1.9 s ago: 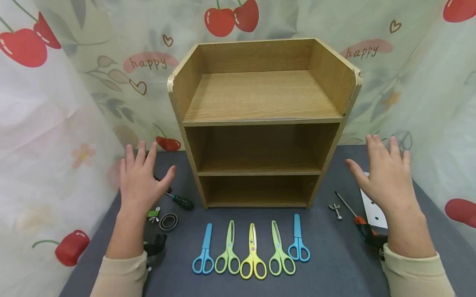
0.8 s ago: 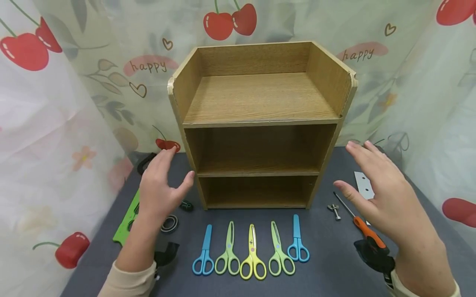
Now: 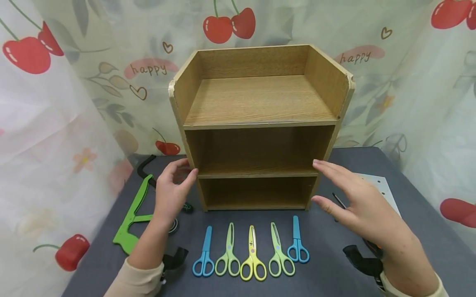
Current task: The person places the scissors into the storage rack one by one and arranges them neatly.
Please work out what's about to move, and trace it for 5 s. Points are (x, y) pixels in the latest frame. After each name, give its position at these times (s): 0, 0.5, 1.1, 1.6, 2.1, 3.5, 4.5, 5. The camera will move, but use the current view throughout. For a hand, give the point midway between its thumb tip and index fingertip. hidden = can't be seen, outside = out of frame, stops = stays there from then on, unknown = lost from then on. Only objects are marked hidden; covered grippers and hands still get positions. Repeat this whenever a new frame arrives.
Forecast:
blue scissors: (297, 243) (297, 243) (297, 243) (297, 243) (297, 243) (298, 245) (317, 236) (329, 228)
right hand: (312, 182) (298, 191) (298, 207) (294, 225) (294, 230) (305, 251) (322, 244) (336, 237)

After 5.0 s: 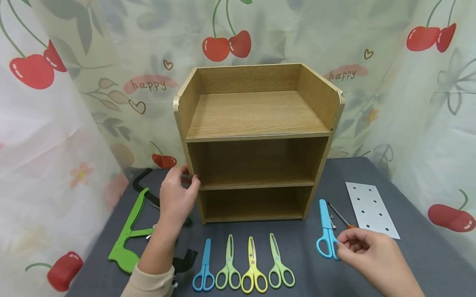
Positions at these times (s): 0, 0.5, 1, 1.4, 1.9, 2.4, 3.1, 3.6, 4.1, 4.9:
blue scissors: (327, 233) (337, 221) (344, 210) (344, 195) (331, 169) (315, 136) (275, 98) (239, 88) (215, 90) (201, 114)
right hand: (334, 243) (345, 232) (350, 222) (354, 207) (341, 181) (325, 148) (286, 110) (252, 100) (226, 101) (215, 119)

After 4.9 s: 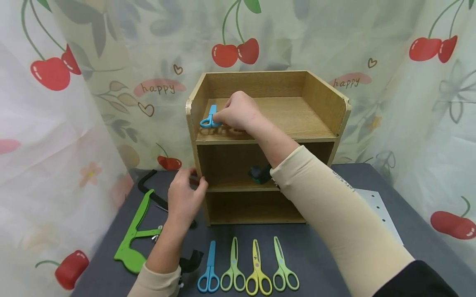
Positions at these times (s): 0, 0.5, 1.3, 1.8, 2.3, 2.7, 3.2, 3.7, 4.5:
right hand: (225, 123) (223, 127) (230, 122) (242, 126) (255, 138) (269, 156) (288, 184) (307, 214) (313, 250)

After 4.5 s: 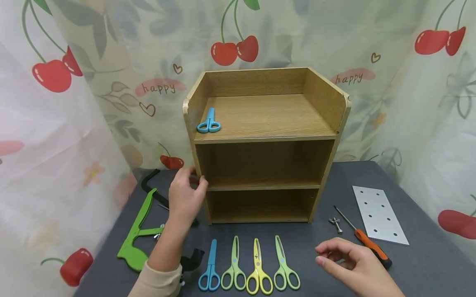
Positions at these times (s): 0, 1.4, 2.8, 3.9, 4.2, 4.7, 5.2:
light green scissors: (283, 265) (283, 265) (299, 257) (319, 222) (324, 205) (324, 167) (312, 128)
right hand: (314, 250) (290, 270) (309, 264) (332, 232) (336, 217) (341, 181) (328, 142)

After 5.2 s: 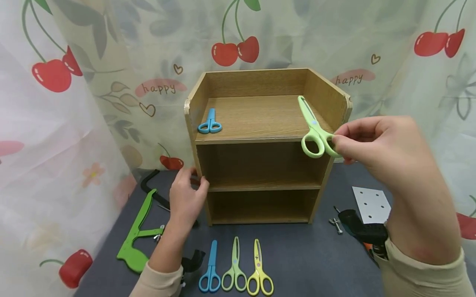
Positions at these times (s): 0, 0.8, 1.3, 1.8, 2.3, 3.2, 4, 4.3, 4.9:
light green scissors: (315, 129) (266, 103) (242, 109) (236, 120) stops
right hand: (330, 143) (281, 114) (254, 117) (249, 126) (249, 122) (271, 147) (283, 206) (276, 223) (272, 248)

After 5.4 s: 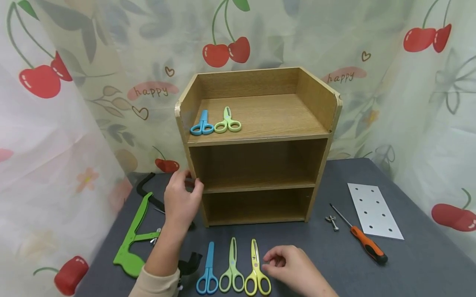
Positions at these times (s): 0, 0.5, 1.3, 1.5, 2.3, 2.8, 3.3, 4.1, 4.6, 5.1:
yellow scissors: (256, 269) (256, 269) (257, 269) (258, 271) (270, 256) (278, 240) (287, 217) (287, 179) (280, 150) (267, 121)
right hand: (262, 262) (263, 273) (268, 277) (269, 277) (283, 262) (289, 248) (299, 226) (303, 189) (295, 160) (282, 130)

